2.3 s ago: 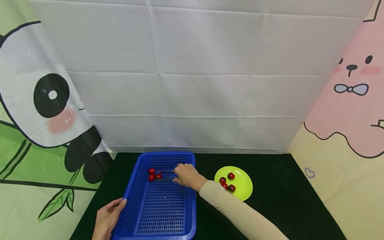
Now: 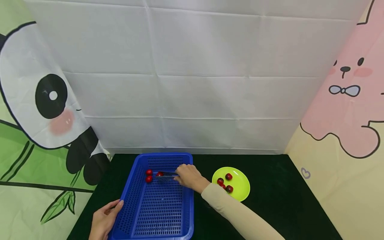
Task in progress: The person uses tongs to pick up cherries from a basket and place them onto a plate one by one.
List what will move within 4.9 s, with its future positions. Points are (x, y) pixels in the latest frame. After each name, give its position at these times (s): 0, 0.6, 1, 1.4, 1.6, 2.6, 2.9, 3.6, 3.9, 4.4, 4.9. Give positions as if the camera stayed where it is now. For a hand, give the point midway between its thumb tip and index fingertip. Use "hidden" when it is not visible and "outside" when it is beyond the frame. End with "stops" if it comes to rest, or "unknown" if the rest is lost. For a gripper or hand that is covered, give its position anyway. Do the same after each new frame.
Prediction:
metal tongs: (172, 175) (176, 174) (181, 173) (186, 173) (188, 173) (203, 171) (210, 171) (223, 173) (228, 175) (238, 180) (247, 184)
red cherry: (160, 174) (164, 173) (168, 171) (172, 170) (173, 169) (188, 164) (194, 163) (208, 163) (213, 165) (222, 169) (232, 172)
right hand: (171, 178) (175, 175) (180, 175) (186, 175) (187, 176) (203, 176) (210, 176) (224, 178) (228, 181) (238, 185) (246, 189)

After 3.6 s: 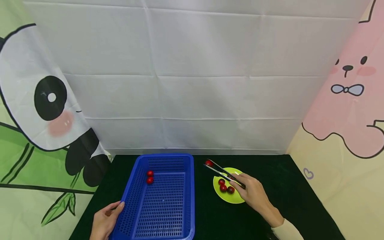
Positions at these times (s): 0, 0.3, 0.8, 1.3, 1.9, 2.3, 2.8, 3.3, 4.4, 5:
metal tongs: (224, 173) (229, 176) (239, 181) (248, 185) (252, 190) stops
red cherry: (209, 163) (214, 166) (223, 169) (233, 173) (237, 179) (237, 182) (238, 185) (238, 185) stops
right hand: (225, 179) (229, 182) (239, 186) (247, 190) (250, 194) stops

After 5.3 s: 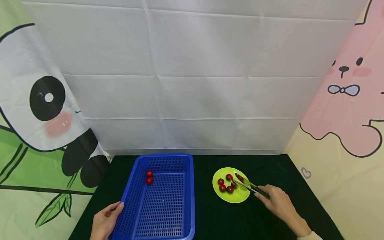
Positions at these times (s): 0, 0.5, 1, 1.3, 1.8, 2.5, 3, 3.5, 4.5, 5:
metal tongs: (251, 187) (246, 179) (239, 172) (233, 167) (223, 164) (211, 161) (200, 161) (189, 164) (175, 170) (169, 175)
right hand: (250, 191) (244, 183) (237, 175) (232, 172) (222, 167) (210, 164) (200, 164) (191, 166) (175, 171) (169, 175)

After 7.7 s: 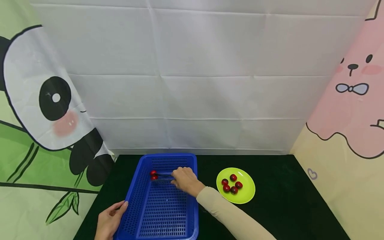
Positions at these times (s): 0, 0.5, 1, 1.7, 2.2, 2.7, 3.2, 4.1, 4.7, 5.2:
metal tongs: (167, 177) (171, 175) (178, 173) (187, 173) (195, 172) (203, 172) (210, 173) (229, 176) (242, 180) (250, 182)
red cherry: (154, 177) (157, 174) (164, 171) (171, 168) (178, 166) (185, 164) (192, 163) (212, 164) (224, 166) (232, 168)
right hand: (167, 180) (170, 176) (178, 176) (189, 176) (196, 176) (204, 176) (211, 178) (229, 182) (241, 185) (248, 186)

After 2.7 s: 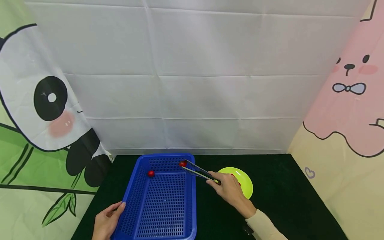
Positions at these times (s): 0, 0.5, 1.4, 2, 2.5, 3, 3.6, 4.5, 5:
metal tongs: (201, 172) (208, 173) (227, 176) (240, 179) (248, 182) (253, 184) stops
red cherry: (183, 164) (190, 163) (210, 164) (222, 165) (230, 168) (236, 170) (241, 174) (238, 175) (238, 176)
right hand: (202, 176) (209, 178) (228, 182) (239, 185) (246, 186) (251, 188) stops

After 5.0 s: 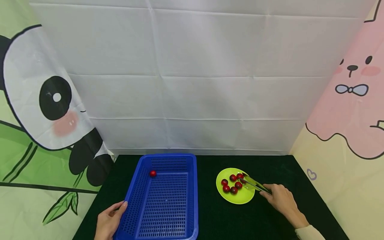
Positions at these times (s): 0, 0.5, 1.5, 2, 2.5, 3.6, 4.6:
metal tongs: (256, 185) (259, 183) (246, 172) (236, 169) (227, 165) (206, 162) (191, 166)
right hand: (255, 189) (257, 187) (244, 176) (235, 173) (226, 168) (205, 165) (189, 169)

